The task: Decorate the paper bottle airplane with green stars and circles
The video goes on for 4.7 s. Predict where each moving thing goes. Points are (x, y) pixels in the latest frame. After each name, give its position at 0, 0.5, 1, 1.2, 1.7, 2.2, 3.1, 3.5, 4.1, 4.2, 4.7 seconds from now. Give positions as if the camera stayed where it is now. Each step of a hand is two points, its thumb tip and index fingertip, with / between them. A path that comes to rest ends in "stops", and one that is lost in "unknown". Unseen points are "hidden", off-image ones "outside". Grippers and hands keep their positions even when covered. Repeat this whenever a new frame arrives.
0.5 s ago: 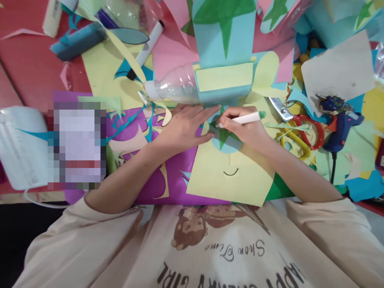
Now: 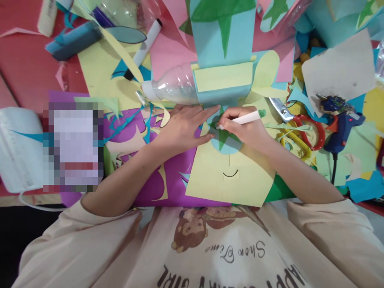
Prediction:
right hand: (221, 122)/(226, 130) (224, 117)/(227, 125) (223, 121)/(227, 129) (222, 118)/(226, 127) (225, 117)/(228, 127) (222, 124)/(226, 132) (225, 117)/(228, 126) (224, 122)/(229, 131) (225, 121)/(231, 129) (226, 120)/(230, 128) (228, 116)/(229, 124)

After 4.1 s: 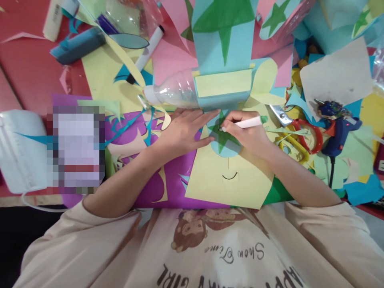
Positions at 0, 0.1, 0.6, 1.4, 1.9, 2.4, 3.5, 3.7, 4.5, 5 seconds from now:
white marker with green end: (244, 124) (245, 124) (248, 122) (246, 123) (243, 126) hidden (242, 145) (249, 146) (295, 100) (294, 102)
bottle airplane with blue star wings and yellow tail: (219, 88) (219, 88) (219, 88) (219, 88) (219, 88) (219, 88) (197, 75) (192, 75) (220, 118) (230, 106)
left hand: (212, 135)/(217, 112) (212, 135)/(217, 112) (212, 135)/(217, 112) (212, 135)/(217, 113) (211, 135)/(217, 112) (209, 133)/(216, 113) (212, 139)/(195, 80) (207, 125)/(194, 80) (163, 129)/(200, 123) (183, 111)/(182, 73)

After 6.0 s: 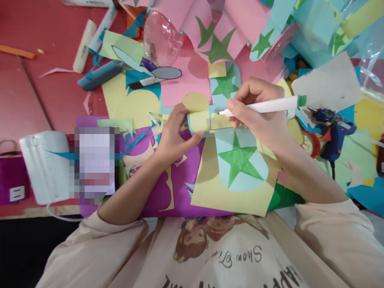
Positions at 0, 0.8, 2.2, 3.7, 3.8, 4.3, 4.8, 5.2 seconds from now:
white marker with green end: (262, 107) (253, 112) (257, 106) (278, 96) (291, 94) (267, 104) (260, 107) (260, 107)
right hand: (222, 103)/(237, 112) (216, 110)/(236, 121) (220, 104)/(240, 113) (235, 94)/(242, 109) (241, 89)/(247, 103) (220, 102)/(243, 114) (217, 107)/(239, 117) (215, 113)/(240, 120)

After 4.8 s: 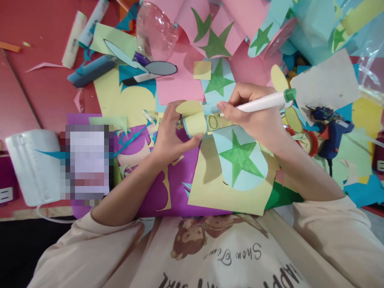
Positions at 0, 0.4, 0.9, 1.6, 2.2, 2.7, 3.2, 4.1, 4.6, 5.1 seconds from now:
white marker with green end: (258, 105) (258, 105) (256, 105) (260, 100) (265, 95) (262, 99) (260, 101) (270, 95) (265, 100) (262, 100)
right hand: (214, 105)/(237, 115) (212, 111)/(238, 118) (219, 114)/(242, 121) (214, 102)/(238, 111) (227, 101)/(249, 111) (226, 108)/(249, 112) (220, 108)/(244, 117) (226, 97)/(249, 111) (221, 105)/(245, 114) (225, 112)/(248, 118)

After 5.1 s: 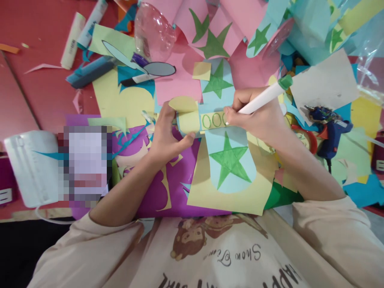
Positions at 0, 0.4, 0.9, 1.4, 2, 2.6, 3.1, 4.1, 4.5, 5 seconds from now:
white marker with green end: (260, 100) (276, 90) (268, 94) (270, 93) (263, 100) (285, 88) (277, 94) (286, 85) (280, 91) (284, 88)
left hand: (195, 132)/(187, 106) (193, 133)/(185, 106) (194, 133)/(185, 106) (195, 133)/(188, 107) (195, 134)/(188, 107) (190, 131)/(181, 101) (191, 133)/(182, 103) stops
right hand: (224, 112)/(246, 118) (232, 96)/(252, 108) (228, 98)/(249, 110) (224, 99)/(251, 110) (228, 111)/(251, 116) (242, 86)/(258, 106) (234, 92)/(254, 110) (239, 96)/(261, 108) (236, 92)/(256, 107) (235, 93)/(262, 107)

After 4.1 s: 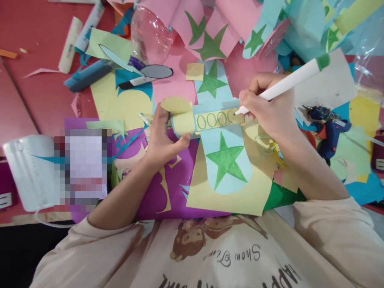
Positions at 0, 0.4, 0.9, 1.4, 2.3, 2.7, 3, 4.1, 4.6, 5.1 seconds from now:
white marker with green end: (282, 86) (277, 92) (280, 89) (273, 96) (270, 98) (251, 114) stops
bottle airplane with blue star wings and yellow tail: (220, 117) (220, 116) (220, 116) (220, 117) (229, 118) stops
left hand: (190, 135)/(180, 106) (190, 135)/(181, 105) (190, 135)/(182, 107) (191, 134)/(182, 107) (202, 139)/(194, 114) stops
right hand: (236, 97)/(257, 109) (233, 93)/(253, 108) (231, 94)/(259, 108) (233, 104)/(261, 113) (233, 92)/(241, 98) (219, 110)/(234, 122) (218, 115)/(234, 125) (217, 120)/(243, 127) (218, 118)/(239, 127) (219, 116)/(235, 126)

